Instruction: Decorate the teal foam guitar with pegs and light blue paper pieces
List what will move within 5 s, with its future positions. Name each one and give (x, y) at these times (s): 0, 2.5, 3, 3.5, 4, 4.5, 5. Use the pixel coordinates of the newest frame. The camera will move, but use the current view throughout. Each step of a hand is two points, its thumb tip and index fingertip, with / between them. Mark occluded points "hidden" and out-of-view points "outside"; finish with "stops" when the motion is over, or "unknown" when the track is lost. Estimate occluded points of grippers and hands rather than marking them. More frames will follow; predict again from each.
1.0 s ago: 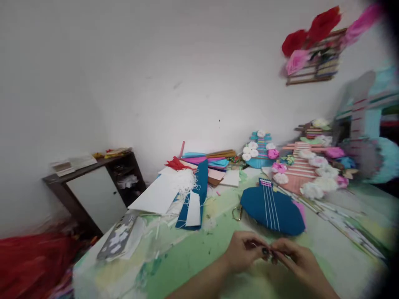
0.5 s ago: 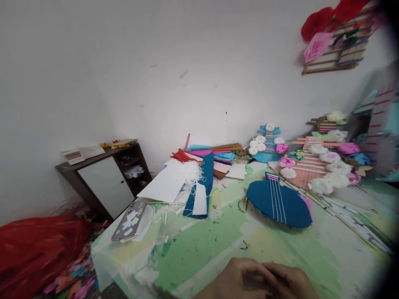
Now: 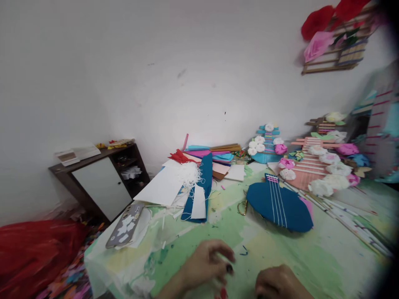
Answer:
large teal crepe paper sheet: (203, 184) (203, 184) (203, 184) (209, 190) (206, 179) (217, 231) (203, 269)
white string bundle: (189, 174) (155, 165) hidden hidden hidden (177, 181) (177, 181)
left hand: (232, 260)/(233, 252) (161, 163)/(158, 161) (184, 176)/(181, 166) (201, 176)/(200, 176) (197, 162)/(197, 163) (222, 256)/(230, 247) outside
right hand: (256, 275)/(258, 293) (258, 253)/(265, 266) (259, 250)/(266, 261) (263, 246)/(270, 257) (263, 245)/(269, 254) (263, 245)/(251, 234) (233, 258)/(226, 230)

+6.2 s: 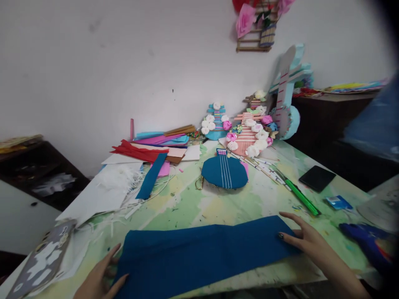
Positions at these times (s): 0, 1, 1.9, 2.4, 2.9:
large teal crepe paper sheet: (203, 253) (202, 214) (208, 241) (211, 241) (213, 240)
left hand: (124, 267)/(120, 244) (112, 238)/(120, 231) (130, 245)/(128, 238) (188, 249)/(183, 230) (182, 233)/(181, 235)
right hand: (280, 230)/(277, 214) (287, 212)/(282, 206) (286, 228)/(284, 222) (288, 228)/(285, 221) (270, 225)/(267, 209)

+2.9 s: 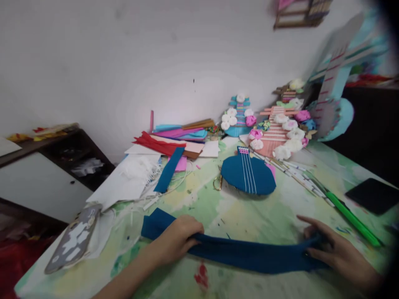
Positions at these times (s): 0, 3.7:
large teal crepe paper sheet: (234, 252) (149, 137)
magenta crepe paper sheet: (175, 133) (173, 145)
red crepe paper sheet: (157, 145) (147, 139)
left hand: (200, 238)/(199, 240) (170, 142)/(157, 134)
right hand: (305, 246)/(301, 225) (183, 154)/(184, 153)

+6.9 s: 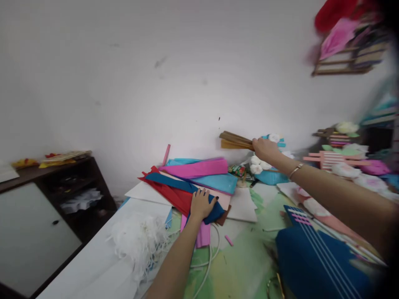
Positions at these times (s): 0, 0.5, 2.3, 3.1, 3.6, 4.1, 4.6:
teal foam guitar: (321, 266) (321, 266) (328, 283) outside outside outside outside
brown crepe paper bundle: (238, 142) (260, 193) (234, 236) stops
left hand: (217, 198)/(210, 192) (208, 226)/(205, 209) unknown
right hand: (252, 150)/(254, 145) (275, 213)/(268, 191) outside outside outside outside outside

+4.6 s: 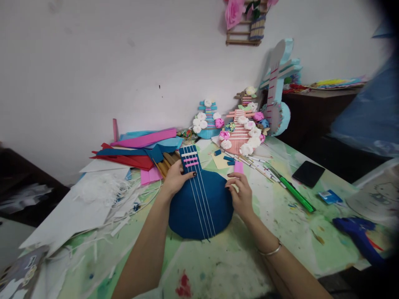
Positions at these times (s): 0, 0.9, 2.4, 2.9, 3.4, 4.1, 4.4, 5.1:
teal foam guitar: (201, 203) (198, 205) (224, 221) stops
blue hot glue gun: (358, 233) (358, 233) hidden hidden (373, 240) (243, 166) (247, 167) (260, 165)
small teal peg piece: (218, 153) (218, 153) (221, 151) (218, 150) (219, 168) (225, 177) (231, 173) (243, 167)
left hand: (196, 172)/(192, 162) (194, 174)/(192, 163) (224, 152)/(221, 149) (219, 149)/(217, 147) (218, 170)/(217, 170) (224, 185)/(224, 176) (216, 180)/(216, 175) (167, 156)/(163, 161)
right hand: (230, 183)/(227, 187) (245, 181)/(248, 179) unknown

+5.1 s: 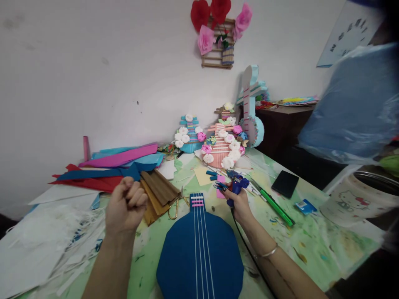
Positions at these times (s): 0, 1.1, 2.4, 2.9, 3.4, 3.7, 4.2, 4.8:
blue hot glue gun: (236, 184) (223, 188) (224, 189) (223, 189) (222, 190) (221, 190) (220, 194) (217, 196)
small teal peg piece: (221, 186) (207, 198) (208, 200) (210, 199) (208, 198) (205, 198) (204, 200) (204, 203)
left hand: (135, 182)/(127, 190) (203, 201)/(205, 201) (204, 210)/(206, 197) (205, 207)/(211, 210) (201, 204)/(203, 200) (203, 203)/(202, 198) (204, 202)/(202, 200) (205, 205)/(201, 200)
right hand: (223, 189)/(228, 185) (212, 200)/(213, 193) (212, 202)/(215, 194) (212, 198)/(211, 195) (212, 202)/(212, 195) (212, 202)/(211, 196) (209, 204)/(208, 198) (210, 208)/(207, 199)

